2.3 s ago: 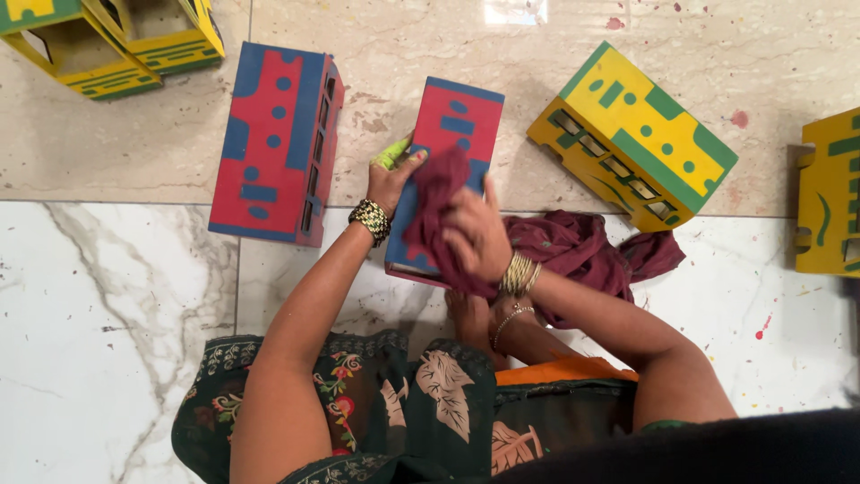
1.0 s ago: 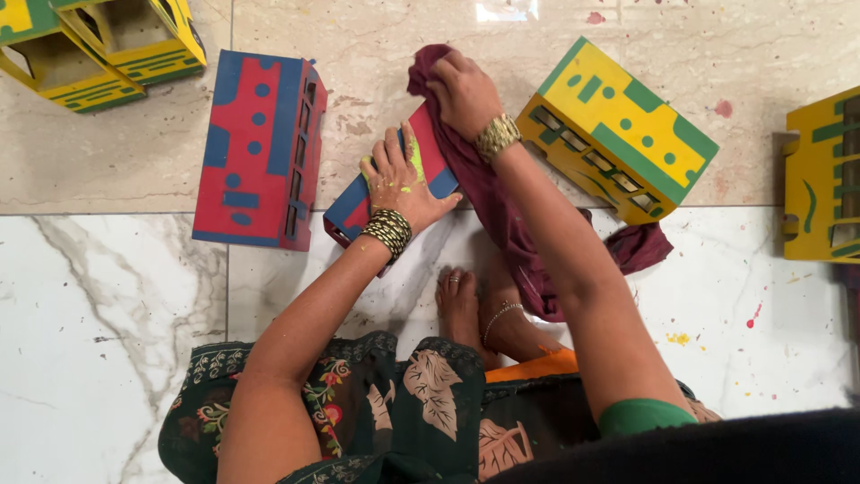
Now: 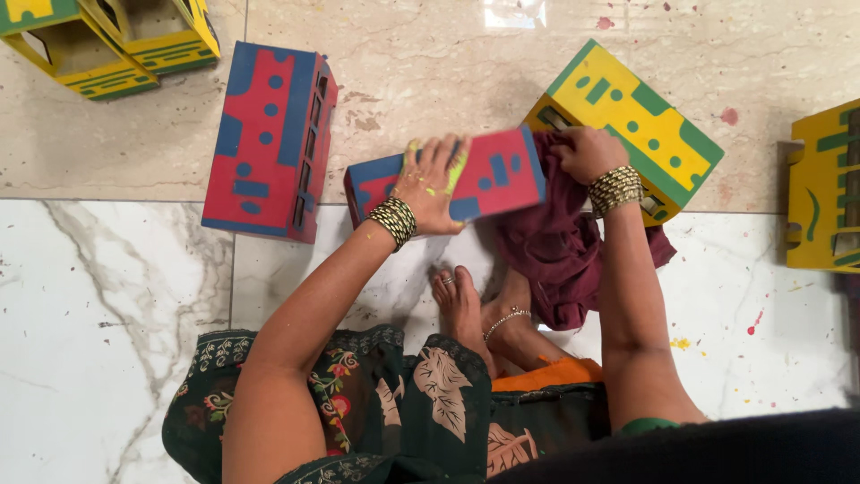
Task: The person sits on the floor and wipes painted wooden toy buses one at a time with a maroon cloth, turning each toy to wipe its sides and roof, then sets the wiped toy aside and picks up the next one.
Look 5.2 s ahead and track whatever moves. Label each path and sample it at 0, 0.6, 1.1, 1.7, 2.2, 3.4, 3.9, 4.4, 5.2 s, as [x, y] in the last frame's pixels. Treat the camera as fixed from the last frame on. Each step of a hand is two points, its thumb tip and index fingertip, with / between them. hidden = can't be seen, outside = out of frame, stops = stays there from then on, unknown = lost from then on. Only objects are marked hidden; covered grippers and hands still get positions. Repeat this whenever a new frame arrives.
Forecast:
red and blue toy bus: [446, 181] [451, 160] [400, 161] [388, 167] [388, 165] [385, 156] [397, 162] stops
maroon cloth: [558, 242] [553, 250] [543, 256] [524, 238] [528, 251] [544, 252] [546, 247] stops
left hand: [459, 227]/[468, 132] [437, 177]/[478, 167] [446, 184]/[406, 112] [415, 170]/[368, 102] [391, 135]/[364, 100] [402, 147]/[357, 96] [420, 156]/[379, 98] [419, 159]/[378, 99] [400, 154]/[362, 100]
right hand: [552, 143]/[556, 135] [496, 164]/[504, 151] [417, 209]/[426, 184] [482, 139]/[489, 134] [385, 213]/[401, 163] [410, 181]/[432, 144] [442, 151]/[470, 122] [455, 124]/[460, 76] [453, 164]/[441, 136]

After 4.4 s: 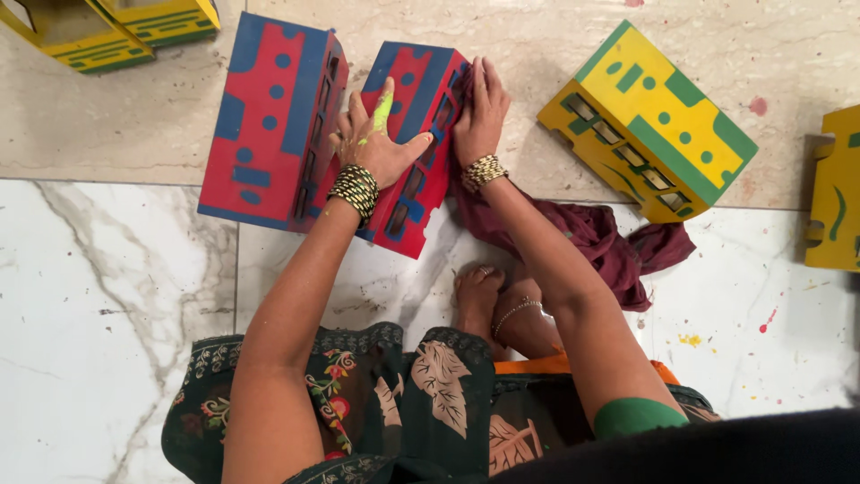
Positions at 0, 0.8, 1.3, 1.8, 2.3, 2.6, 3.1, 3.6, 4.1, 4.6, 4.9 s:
maroon cloth: [558, 238] [559, 235] [561, 238] [563, 243] [564, 244] [566, 242] [554, 225] [536, 247] [552, 225] [563, 238] [558, 235]
left hand: [428, 142]/[387, 77] [408, 136]/[369, 77] [411, 132]/[370, 73] [400, 124]/[359, 71] [405, 126]/[363, 74] [407, 126]/[366, 72] [400, 109]/[368, 71] [405, 109]/[366, 73] [422, 120]/[376, 76] [414, 118]/[369, 73] [419, 123]/[373, 74]
right hand: [466, 105]/[474, 54] [463, 148]/[451, 118] [474, 149]/[462, 120] [438, 233]/[424, 210] [447, 223]/[436, 199] [448, 225]/[432, 208] [416, 100]/[433, 54] [393, 244]/[373, 223] [447, 81]/[454, 58] [414, 219]/[427, 208] [441, 124]/[449, 121]

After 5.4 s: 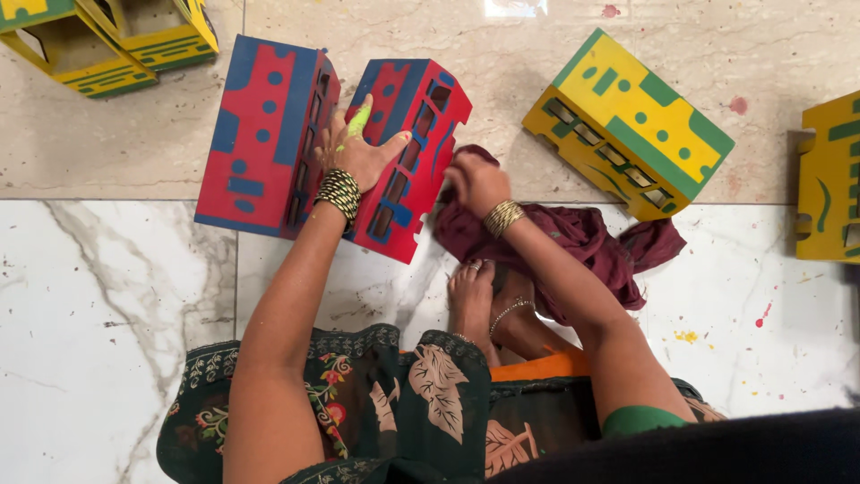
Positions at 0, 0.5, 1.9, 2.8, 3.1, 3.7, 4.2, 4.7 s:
maroon cloth: [558, 245] [521, 230] [556, 238] [553, 234] [556, 238] [543, 226] [541, 252] [542, 252]
left hand: [411, 140]/[367, 96] [389, 137]/[366, 104] [405, 140]/[351, 93] [396, 141]/[343, 97] [394, 144]/[342, 99] [397, 142]/[344, 99] [396, 138]/[342, 96] [434, 145]/[369, 95]
right hand: [448, 171]/[458, 168] [378, 197]/[375, 147] [450, 151]/[450, 126] [452, 155]/[450, 132] [459, 147]/[458, 126] [446, 101]/[444, 70] [415, 282]/[399, 267] [422, 280]/[405, 270]

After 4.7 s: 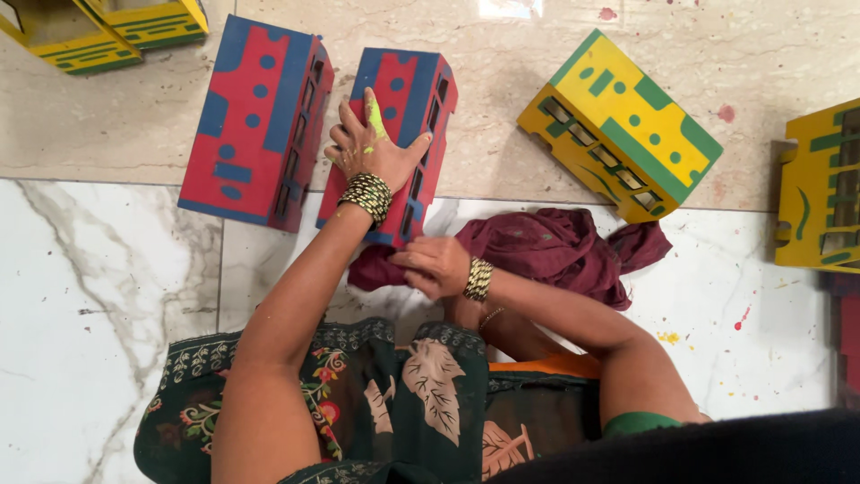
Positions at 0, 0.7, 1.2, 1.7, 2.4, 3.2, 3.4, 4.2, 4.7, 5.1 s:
red and blue toy bus: [390, 148] [416, 148] [423, 152] [422, 149] [424, 151] [429, 154] [428, 157] [422, 144] [415, 109] [442, 122]
maroon cloth: [531, 251] [552, 243] [538, 235] [550, 232] [497, 206] [519, 225] [532, 227] [548, 241] [556, 243] [550, 246]
left hand: [427, 140]/[363, 86] [424, 141]/[374, 118] [399, 121]/[392, 120] [349, 100]/[379, 129] [396, 115]/[397, 118] [394, 116]/[401, 136] [393, 117]/[397, 135] [387, 104]/[387, 117] [378, 102]/[374, 118] [459, 150]/[417, 152]
right hand: [411, 275]/[394, 265] [437, 212]/[426, 182] [422, 64]/[411, 23] [408, 238]/[382, 210] [449, 85]/[441, 79] [431, 119]/[413, 84] [413, 84]/[405, 56] [451, 227]/[478, 180] [520, 128]/[531, 90] [524, 116]/[543, 100]

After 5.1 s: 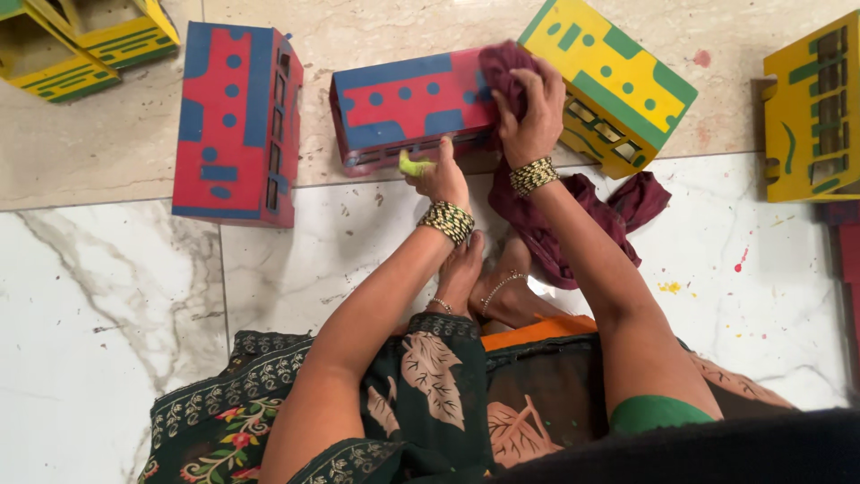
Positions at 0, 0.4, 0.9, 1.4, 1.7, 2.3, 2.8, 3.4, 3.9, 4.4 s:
red and blue toy bus: [423, 108] [429, 106] [435, 98] [428, 84] [430, 86] [422, 72] [397, 60] [352, 55] [351, 69] [351, 69]
maroon cloth: [544, 215] [548, 216] [540, 213] [545, 216] [538, 217] [548, 210] [555, 233] [602, 198] [598, 203] [562, 200]
yellow and green toy bus: [607, 85] [607, 85] [607, 85] [607, 85] [607, 85] [607, 85] [607, 85] [588, 76] [571, 91] [491, 117]
left hand: [443, 133]/[403, 140] [387, 107]/[332, 62] [376, 101]/[337, 110] [373, 113]/[379, 107] [376, 111]/[387, 106] [402, 116]/[414, 117] [338, 87]/[337, 94] [299, 90]/[288, 101] [453, 122]/[415, 86] [426, 121]/[403, 88]
right hand: [502, 89]/[518, 70] [496, 86]/[505, 71] [436, 156]/[433, 116] [441, 139]/[456, 117] [428, 169]/[436, 149] [457, 155]/[450, 130] [522, 188]/[506, 181] [653, 73]/[676, 46] [624, 76]/[651, 49] [535, 94]/[545, 62]

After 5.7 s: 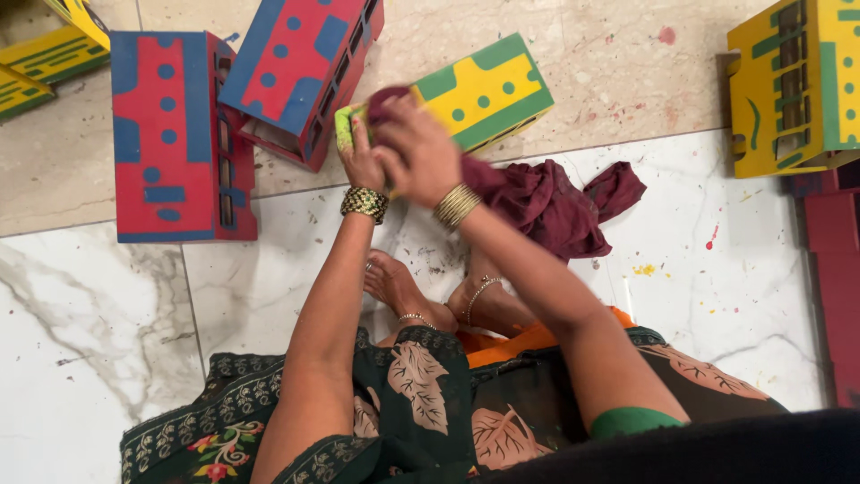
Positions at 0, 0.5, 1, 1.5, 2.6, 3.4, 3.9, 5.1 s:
maroon cloth: [524, 195] [527, 198] [533, 199] [512, 196] [543, 210] [542, 212] [526, 222] [544, 207]
yellow and green toy bus: [450, 110] [448, 110] [466, 107] [468, 109] [481, 97] [477, 98] [473, 104] [461, 108]
left hand: [356, 108]/[361, 99] [366, 103]/[377, 98] [363, 78]/[368, 69] [401, 57]/[383, 65] [401, 51]/[406, 61] [410, 59]/[405, 80] [404, 78]/[400, 90] [396, 103]/[387, 115]
right hand: [383, 149]/[388, 128] [501, 36]/[503, 15] [385, 126]/[378, 93] [496, 42]/[499, 18] [421, 110]/[417, 84] [496, 119]/[521, 116] [428, 186]/[461, 169] [531, 141]/[538, 128]

